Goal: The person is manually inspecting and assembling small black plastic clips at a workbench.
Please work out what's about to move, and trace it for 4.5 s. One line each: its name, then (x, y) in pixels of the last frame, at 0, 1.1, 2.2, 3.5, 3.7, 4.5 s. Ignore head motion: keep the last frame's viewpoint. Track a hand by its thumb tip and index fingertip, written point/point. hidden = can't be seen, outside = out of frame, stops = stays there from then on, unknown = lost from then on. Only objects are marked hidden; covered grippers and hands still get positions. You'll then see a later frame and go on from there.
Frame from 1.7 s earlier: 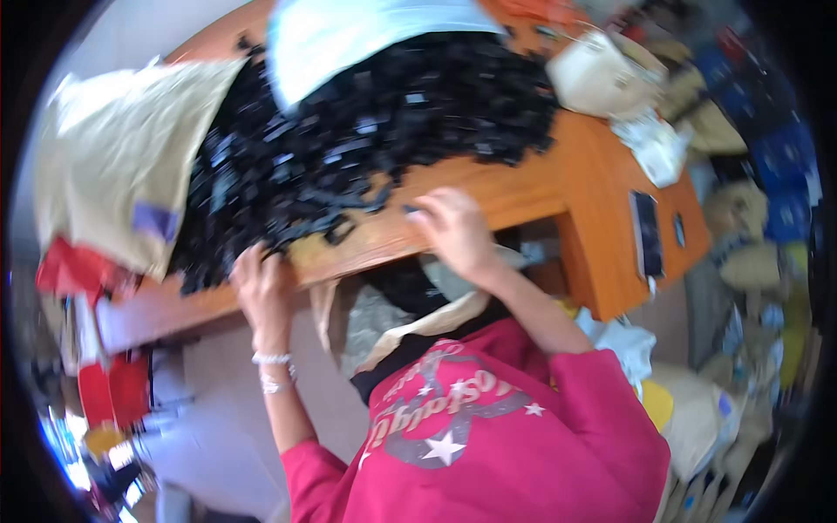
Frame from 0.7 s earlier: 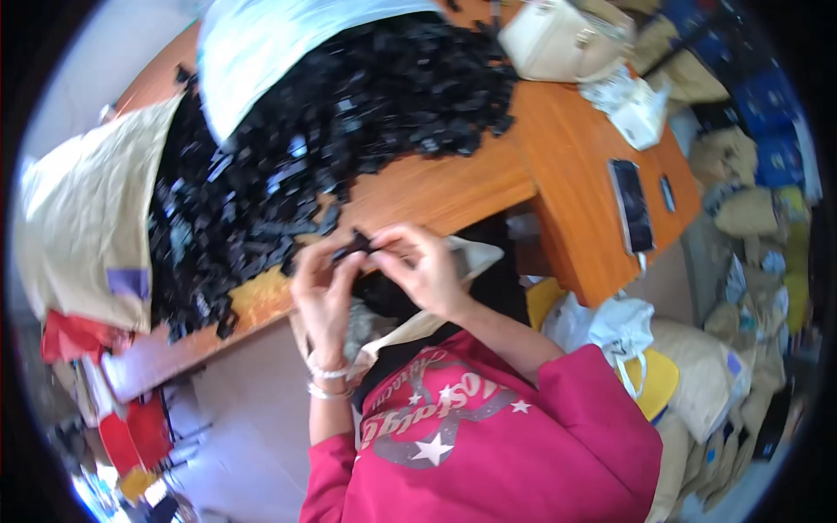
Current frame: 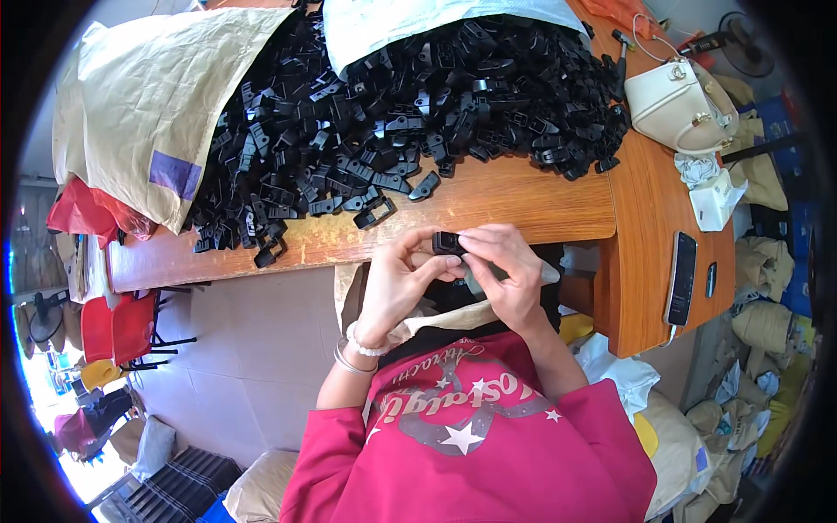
black plastic clip frame: (374, 212) (388, 234) hidden hidden hidden hidden
black plastic clip lever: (424, 187) (445, 210) hidden hidden hidden hidden
black plastic clip frame: hidden (359, 202) (331, 205) (424, 252) (418, 263) hidden
black plastic clip lever: hidden hidden (464, 164) (446, 244) (436, 258) hidden
black plastic clip frame: (271, 252) (271, 252) (271, 252) (271, 252) (271, 252) (398, 239)
left hand: (451, 258)/(449, 232) (399, 250)/(380, 238) (376, 211)/(356, 198) (434, 261)/(435, 231) (427, 269)/(411, 232) (401, 253)/(386, 228)
right hand: (470, 257)/(466, 241) (454, 218)/(455, 207) (456, 170)/(463, 162) (450, 255)/(445, 230) (448, 267)/(441, 246) (486, 197)/(486, 182)

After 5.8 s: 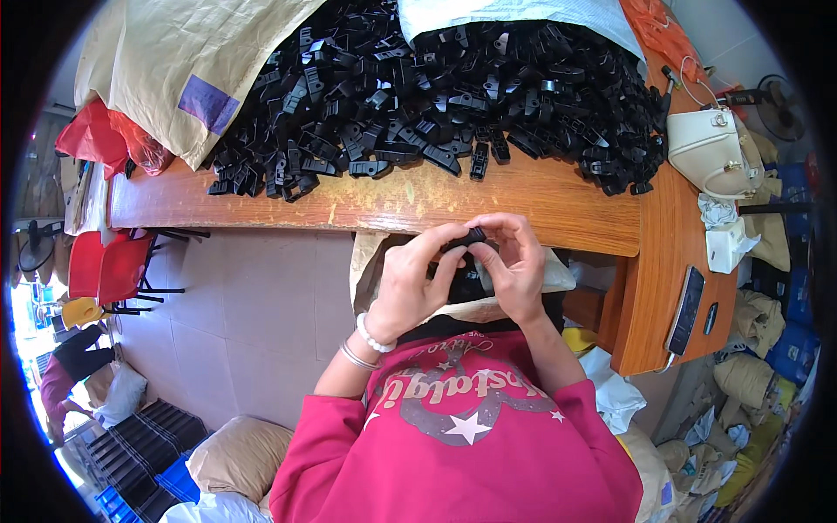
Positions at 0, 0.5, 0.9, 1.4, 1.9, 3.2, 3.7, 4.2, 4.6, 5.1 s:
black plastic clip frame: hidden (389, 148) (422, 202) (439, 215) hidden hidden hidden hidden hidden hidden
black plastic clip lever: (479, 161) (479, 162) (491, 164) (456, 209) hidden hidden hidden hidden hidden hidden
black plastic clip frame: hidden hidden (370, 168) (370, 168) (374, 169) (452, 206) (446, 225) hidden hidden hidden
black plastic clip lever: hidden hidden hidden (497, 148) (497, 148) (472, 210) (463, 221) hidden hidden hidden
black plastic clip frame: hidden hidden hidden hidden hidden hidden (442, 159) (400, 155) (419, 186) (442, 206)
black plastic clip lever: hidden hidden hidden hidden hidden hidden hidden (517, 139) (501, 146) (478, 195)
left hand: (460, 252)/(459, 226) (396, 174)/(401, 156) (448, 207)/(430, 182) (453, 226)/(454, 201) (366, 185)/(364, 162) (447, 220)/(445, 185) (447, 235)/(448, 200) (404, 173)/(397, 159) (426, 199)/(415, 197) (449, 218)/(443, 190)
right hand: (472, 247)/(480, 225) (503, 181)/(485, 155) (486, 187)/(489, 170) (467, 222)/(464, 199) (508, 174)/(496, 157) (459, 223)/(468, 190) (462, 232)/(467, 205) (518, 167)/(519, 157) (507, 164)/(509, 149) (485, 205)/(491, 180)

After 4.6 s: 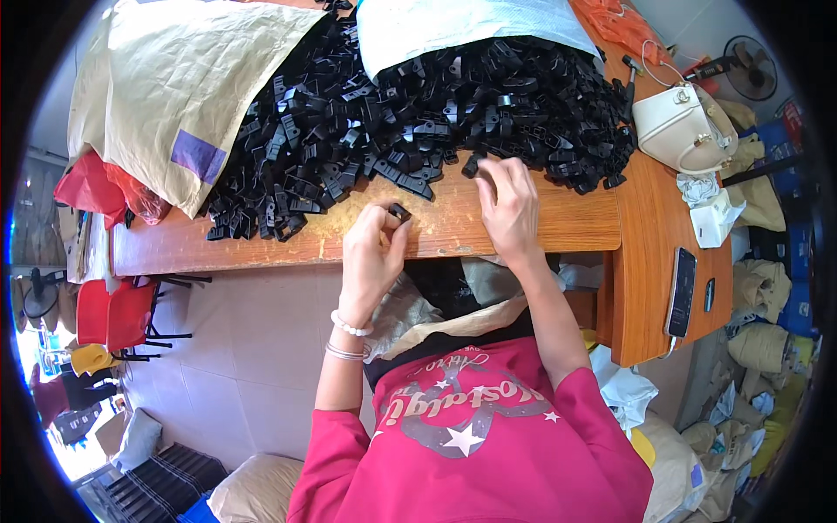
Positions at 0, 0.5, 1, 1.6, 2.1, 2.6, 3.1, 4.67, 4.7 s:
black plastic clip frame: (398, 213) (421, 229) (430, 236) hidden hidden hidden hidden hidden hidden
black plastic clip lever: (472, 165) (452, 215) (446, 226) hidden hidden hidden hidden hidden hidden
black plastic clip frame: hidden hidden (415, 187) (425, 187) (446, 209) (450, 219) hidden hidden hidden
black plastic clip lever: hidden hidden hidden (516, 156) (497, 174) (464, 221) hidden hidden hidden
black plastic clip frame: hidden hidden hidden hidden hidden (388, 170) (394, 171) (440, 238) (442, 238)
black plastic clip lever: hidden hidden hidden hidden hidden (562, 198) (562, 198) (454, 233) (456, 232)
left hand: (407, 225)/(397, 224) (430, 240)/(421, 214) (436, 248)/(435, 218) (422, 195)/(427, 178) (447, 217)/(447, 192) (460, 228)/(461, 211) (390, 167)/(379, 180) (446, 251)/(444, 219) (450, 250)/(446, 219)
right hand: (480, 181)/(480, 166) (461, 223)/(463, 199) (450, 243)/(447, 215) (515, 166)/(518, 148) (502, 192)/(504, 177) (476, 226)/(469, 212) (527, 221)/(526, 208) (460, 244)/(452, 215) (462, 241)/(456, 215)

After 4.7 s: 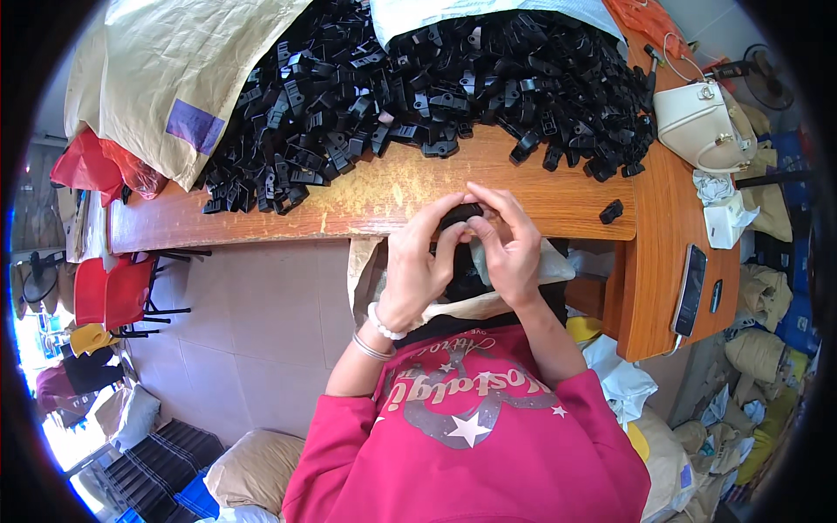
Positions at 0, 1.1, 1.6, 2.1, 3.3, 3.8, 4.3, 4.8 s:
black plastic clip frame: hidden (452, 197) (460, 218) hidden hidden hidden hidden hidden
black plastic clip lever: (611, 211) (564, 207) (486, 220) hidden hidden hidden hidden hidden
black plastic clip lever: hidden hidden hidden hidden (472, 181) (459, 194) (469, 204) (468, 200)
left hand: (460, 229)/(458, 195) (455, 213)/(447, 188) (473, 225)/(472, 210) (468, 221)/(460, 190) (453, 204)/(453, 179) (454, 208)/(455, 187) (463, 215)/(462, 192) (456, 221)/(450, 190)
right hand: (474, 220)/(469, 192) (546, 213)/(555, 190) (485, 227)/(477, 215) (483, 241)/(477, 222) (486, 192)/(482, 173) (474, 206)/(470, 197) (481, 216)/(478, 206) (467, 210)/(468, 185)

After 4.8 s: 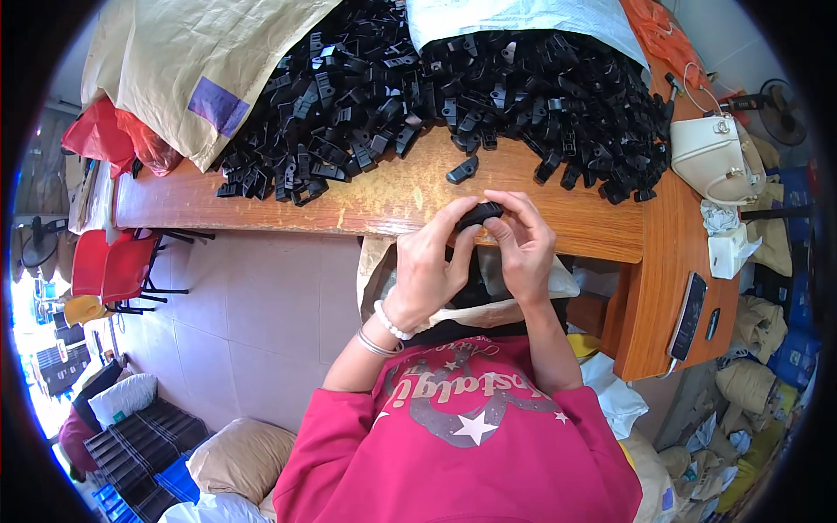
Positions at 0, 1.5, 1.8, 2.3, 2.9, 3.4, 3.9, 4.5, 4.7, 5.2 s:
black plastic clip frame: hidden (468, 211) (448, 200) (463, 210) hidden hidden hidden hidden hidden hidden
black plastic clip lever: (462, 170) (474, 189) (464, 199) (482, 209) hidden hidden hidden hidden hidden hidden
black plastic clip frame: hidden (423, 148) (423, 148) (423, 148) (436, 165) (462, 202) (465, 204) (475, 215) hidden hidden
black plastic clip lever: hidden (549, 169) (549, 169) (549, 169) (534, 173) (524, 185) (481, 209) (492, 213) hidden hidden
black plastic clip frame: hidden hidden hidden hidden (411, 142) (411, 142) (411, 142) (411, 142) (415, 147) (401, 162)
left hand: (474, 230)/(471, 199) (459, 208)/(458, 185) (456, 211)/(455, 188) (464, 213)/(452, 185) (440, 165)/(424, 161) (470, 218)/(460, 190) (469, 218)/(474, 205) (477, 230)/(481, 195) (418, 164)/(416, 134) (403, 169)/(401, 155)
right hand: (486, 220)/(489, 196) (477, 205)/(482, 179) (474, 210)/(472, 188) (480, 226)/(478, 207) (547, 175)/(540, 154) (544, 180)/(546, 163) (495, 218)/(493, 199) (496, 223)/(494, 200) (497, 237)/(490, 222) (532, 188)/(538, 172)

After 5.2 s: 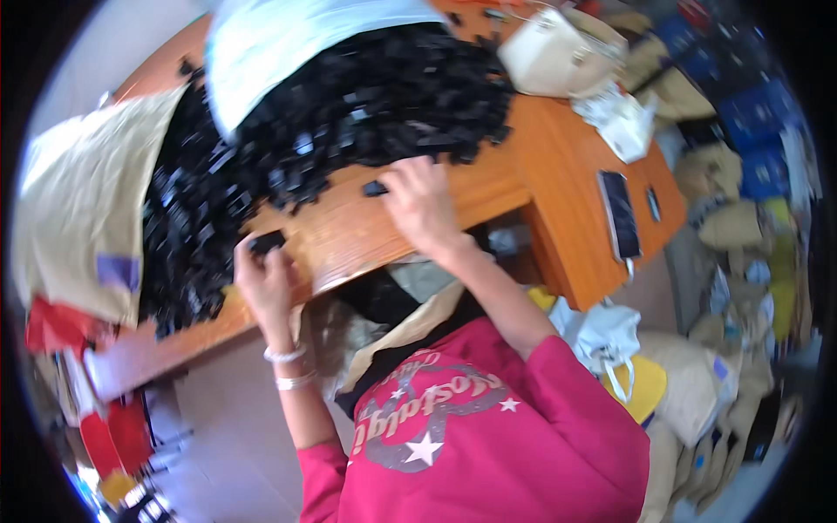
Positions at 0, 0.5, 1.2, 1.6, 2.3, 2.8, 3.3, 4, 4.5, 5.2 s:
black plastic clip frame: (267, 242) (322, 252) (336, 265) (339, 264) (346, 267) hidden hidden hidden hidden hidden
black plastic clip lever: (377, 188) (366, 215) (356, 256) (356, 258) (359, 259) hidden hidden hidden hidden hidden
black plastic clip frame: hidden hidden hidden hidden hidden hidden (313, 236) (306, 258) (327, 264) (354, 263)
black plastic clip lever: hidden hidden hidden hidden hidden (307, 197) (332, 208) (360, 196) (349, 262) (362, 257)
left hand: (274, 245)/(267, 234) (323, 253)/(329, 255) (352, 275)/(344, 251) (351, 275)/(350, 264) (351, 278)/(338, 241) (256, 165)/(245, 154) (287, 191)/(273, 178) (310, 263)/(303, 257) (355, 273)/(339, 252) (368, 273)/(357, 257)
right hand: (393, 195)/(388, 179) (369, 196)/(363, 196) (358, 263)/(355, 244) (363, 265)/(364, 250) (364, 265)/(355, 251) (311, 223)/(303, 205) (339, 237)/(330, 218) (359, 213)/(347, 188) (357, 268)/(344, 243) (375, 263)/(362, 248)

